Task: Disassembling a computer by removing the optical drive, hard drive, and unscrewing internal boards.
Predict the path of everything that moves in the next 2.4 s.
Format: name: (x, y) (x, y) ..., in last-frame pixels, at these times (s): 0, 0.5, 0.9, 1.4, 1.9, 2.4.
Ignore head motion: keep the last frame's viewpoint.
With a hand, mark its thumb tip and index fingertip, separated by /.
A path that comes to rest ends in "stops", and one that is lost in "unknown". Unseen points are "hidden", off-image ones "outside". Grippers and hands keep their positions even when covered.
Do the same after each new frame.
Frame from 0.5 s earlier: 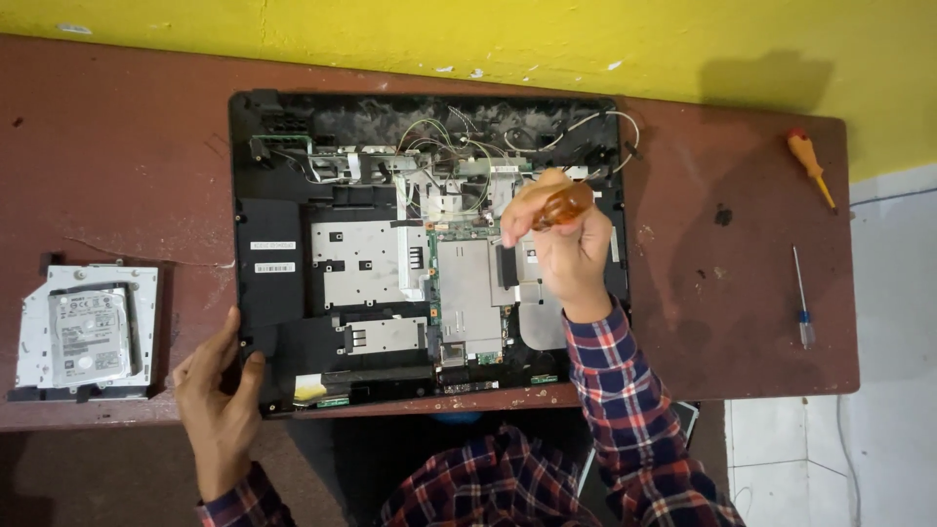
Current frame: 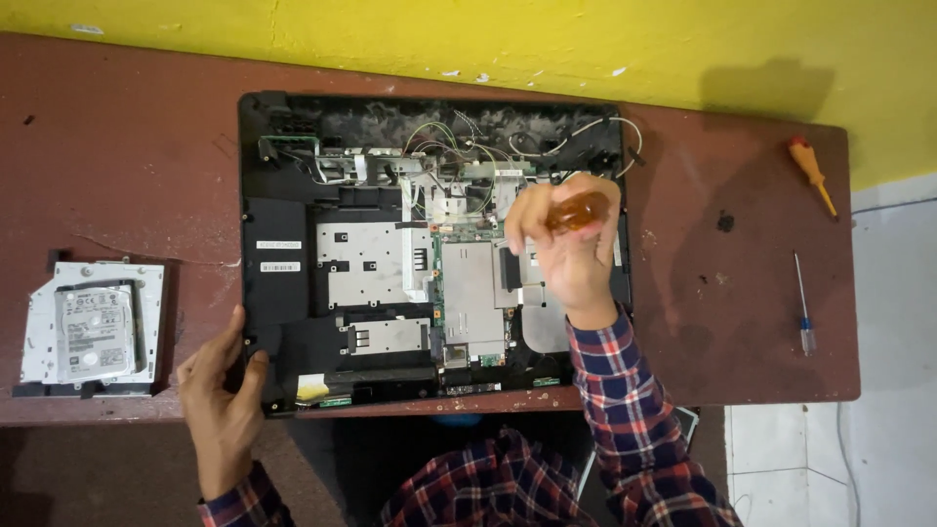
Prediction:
right hand: (585, 222)/(556, 199) (570, 246)/(575, 211) (580, 205)/(531, 196) (601, 202)/(566, 197) (576, 238)/(575, 204) (590, 203)/(537, 178)

